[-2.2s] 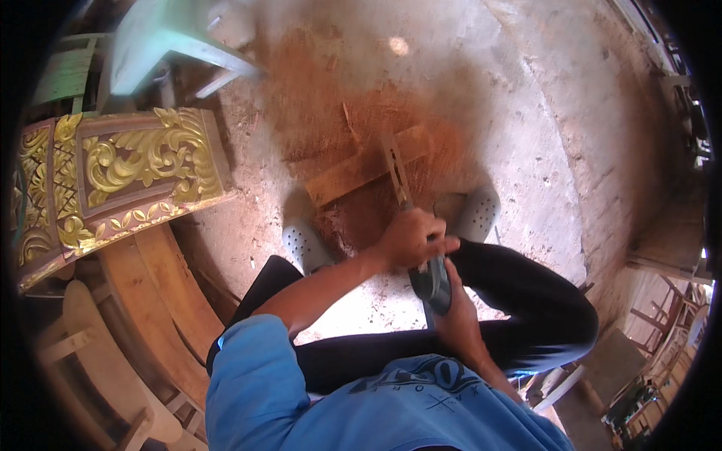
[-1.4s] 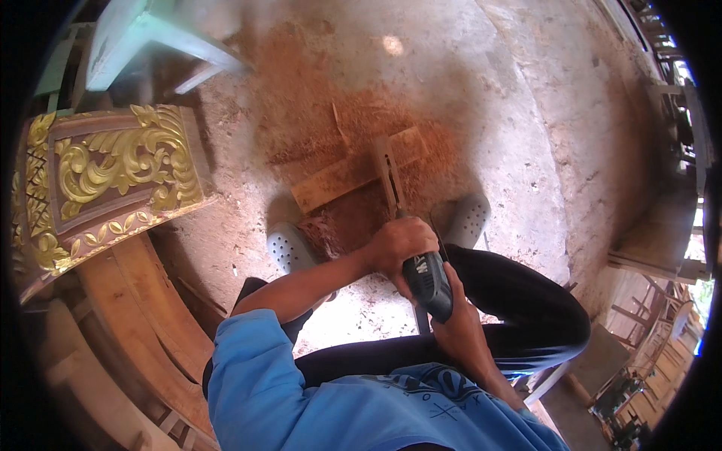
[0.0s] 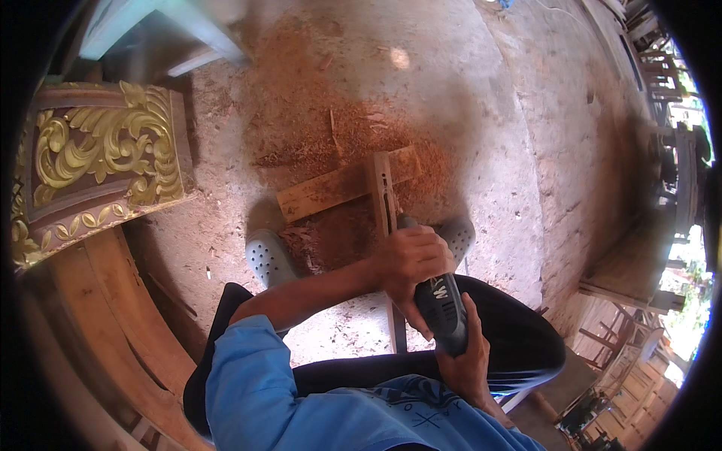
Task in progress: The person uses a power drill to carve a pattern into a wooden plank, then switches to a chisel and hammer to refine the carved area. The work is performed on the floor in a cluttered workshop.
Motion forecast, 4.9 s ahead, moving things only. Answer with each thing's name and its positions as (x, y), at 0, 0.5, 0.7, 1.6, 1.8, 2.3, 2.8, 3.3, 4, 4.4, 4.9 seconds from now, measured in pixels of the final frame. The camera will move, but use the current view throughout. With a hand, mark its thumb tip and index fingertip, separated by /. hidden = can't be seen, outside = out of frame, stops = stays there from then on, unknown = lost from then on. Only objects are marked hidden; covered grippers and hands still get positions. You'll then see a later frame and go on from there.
blue and black corded power drill: (437, 293) (428, 287) (426, 288) (414, 292) (417, 288) (414, 288) (414, 285) (415, 285) (412, 283) (408, 266) (410, 263)
left hand: (430, 334)/(447, 270) (420, 328)/(442, 264) (417, 329)/(438, 266) (409, 330)/(428, 273) (409, 331)/(430, 273) (405, 331)/(428, 273) (411, 342)/(432, 288) (415, 339)/(431, 286) (418, 336)/(429, 284) (417, 313)/(422, 260) (417, 309)/(419, 256)
right hand: (438, 346)/(467, 294) (433, 338)/(458, 289) (428, 334)/(454, 289) (405, 327)/(441, 293) (408, 327)/(447, 295) (402, 331)/(439, 293) (399, 332)/(435, 293) (400, 333)/(433, 294) (399, 330)/(437, 290) (405, 312)/(436, 267) (409, 309)/(438, 263)

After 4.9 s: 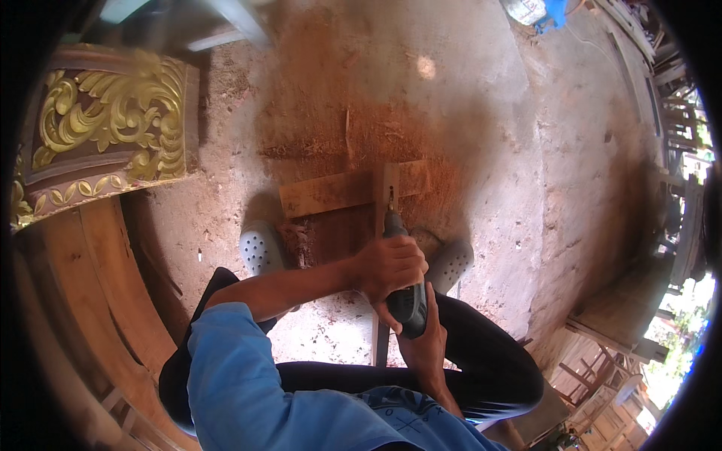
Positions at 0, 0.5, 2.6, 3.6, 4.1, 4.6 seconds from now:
blue and black corded power drill: (404, 281) (430, 261) (470, 183) (429, 194) (413, 260) (432, 158)
left hand: (404, 329)/(414, 276) (439, 295)/(431, 239) (467, 144)/(459, 166) (417, 167)/(418, 174) (417, 281)/(426, 229) (426, 98)/(437, 130)
right hand: (395, 325)/(432, 284) (437, 306)/(458, 248) (464, 217)/(479, 174) (426, 221)/(436, 183) (413, 300)/(441, 243) (445, 169)/(453, 164)

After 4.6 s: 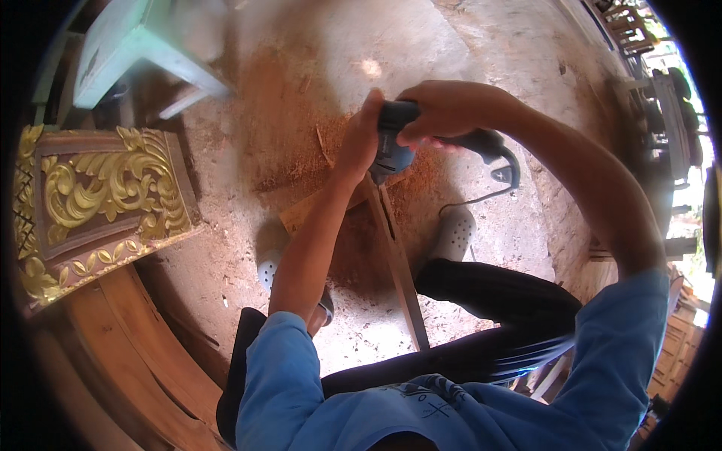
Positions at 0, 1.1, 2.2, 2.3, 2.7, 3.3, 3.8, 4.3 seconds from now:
blue and black corded power drill: (395, 138) (419, 265) (421, 228) (413, 184) (382, 128) (381, 118) (374, 112) (383, 126)
left hand: (372, 91)/(393, 115) (437, 301)/(430, 253) (429, 235)/(419, 201) (409, 173)/(404, 167) (353, 81)/(376, 106) (350, 72)/(369, 97) (343, 70)/(358, 95) (354, 82)/(374, 107)
right hand: (407, 141)/(414, 136) (424, 305)/(445, 261) (426, 251)/(433, 205) (421, 208)/(418, 167) (379, 122)/(403, 116) (374, 108)/(400, 102) (365, 99)/(384, 88) (380, 121)/(407, 112)

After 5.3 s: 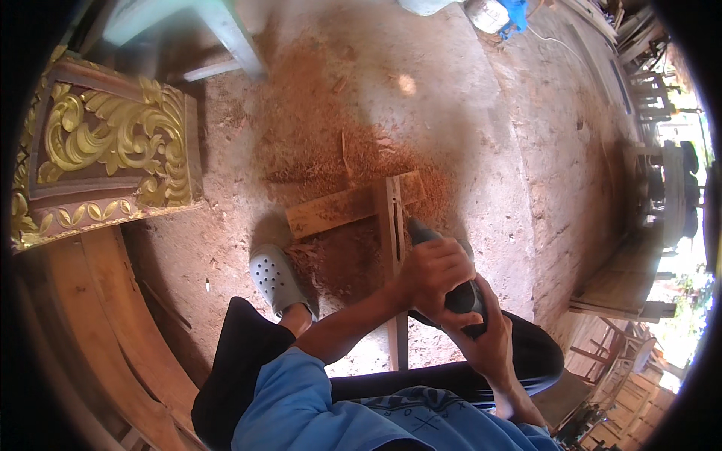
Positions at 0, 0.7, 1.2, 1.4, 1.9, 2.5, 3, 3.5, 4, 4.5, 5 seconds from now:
blue and black corded power drill: (451, 282) (484, 204) (474, 175) (471, 182) (473, 195) (465, 203) (458, 222) (446, 267) (422, 286) (459, 188) (434, 222)
left hand: (481, 316)/(467, 276) (506, 197)/(469, 186) (501, 152)/(465, 158) (495, 166)/(459, 167) (502, 188)/(469, 177) (488, 200)/(458, 188) (483, 232)/(452, 211) (473, 294)/(451, 260) (439, 337)/(435, 294) (471, 194)/(456, 172) (447, 221)/(437, 199)
right hand: (447, 325)/(479, 275) (480, 241)/(491, 195) (483, 209)/(491, 179) (478, 223)/(487, 189) (483, 240)/(504, 234) (468, 252)/(484, 220) (467, 276)/(481, 222) (450, 307)/(470, 254) (433, 324)/(450, 286) (460, 226)/(467, 193) (432, 249)/(447, 216)

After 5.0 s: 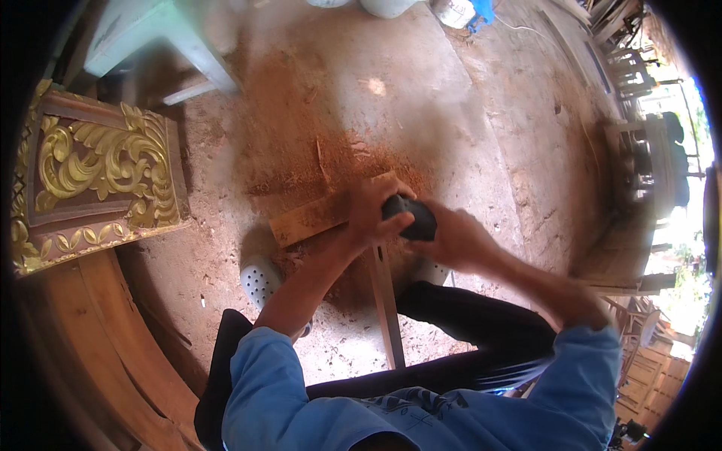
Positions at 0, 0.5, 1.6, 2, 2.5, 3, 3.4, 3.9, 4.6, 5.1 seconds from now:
blue and black corded power drill: (407, 218) (423, 238) (422, 270) (403, 171) (429, 227) (413, 182) (422, 216) (407, 287) (435, 258) (437, 255)
left hand: (418, 215)/(409, 195) (431, 238)/(419, 209) (435, 288)/(423, 248) (402, 153)/(391, 158) (441, 233)/(422, 202) (415, 168)/(404, 168) (426, 220)/(410, 200) (426, 316)/(419, 270) (459, 282)/(432, 236) (462, 281)/(432, 236)
right hand: (407, 244)/(421, 211) (421, 270)/(436, 214) (416, 302)/(441, 252) (411, 193)/(416, 168) (433, 255)/(440, 201) (417, 207)/(416, 163) (423, 242)/(432, 197) (416, 318)/(429, 276) (446, 296)/(461, 238) (451, 295)/(464, 239)

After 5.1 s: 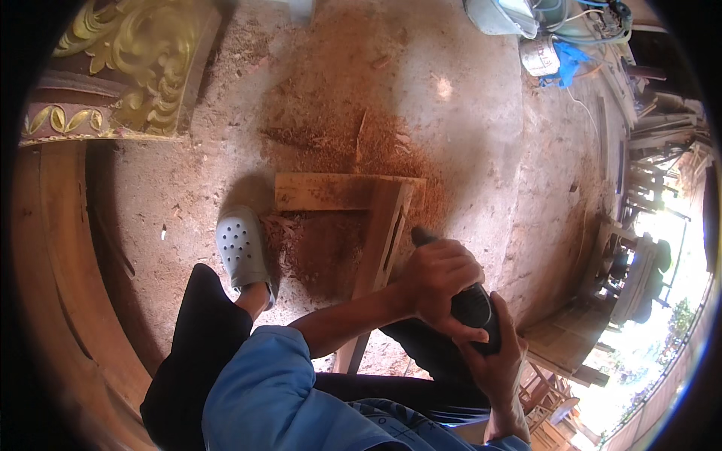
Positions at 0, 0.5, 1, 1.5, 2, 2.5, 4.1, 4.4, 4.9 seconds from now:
blue and black corded power drill: (465, 299) (464, 242) (420, 298) (437, 307) (498, 306) (541, 298) (463, 313) (461, 310) (451, 305)
left hand: (485, 335)/(471, 280) (483, 254)/(458, 220) (435, 329)/(431, 286) (452, 317)/(436, 283) (523, 311)/(485, 283) (544, 379)/(567, 349) (355, 295)/(336, 282) (359, 284)/(345, 283) (336, 266)/(324, 262)
right hand: (458, 339)/(494, 293) (458, 274)/(482, 225) (411, 327)/(445, 295) (422, 333)/(455, 291) (489, 347)/(510, 304) (517, 331)/(525, 309) (465, 303)/(474, 314) (470, 300)/(463, 303) (476, 330)/(470, 335)

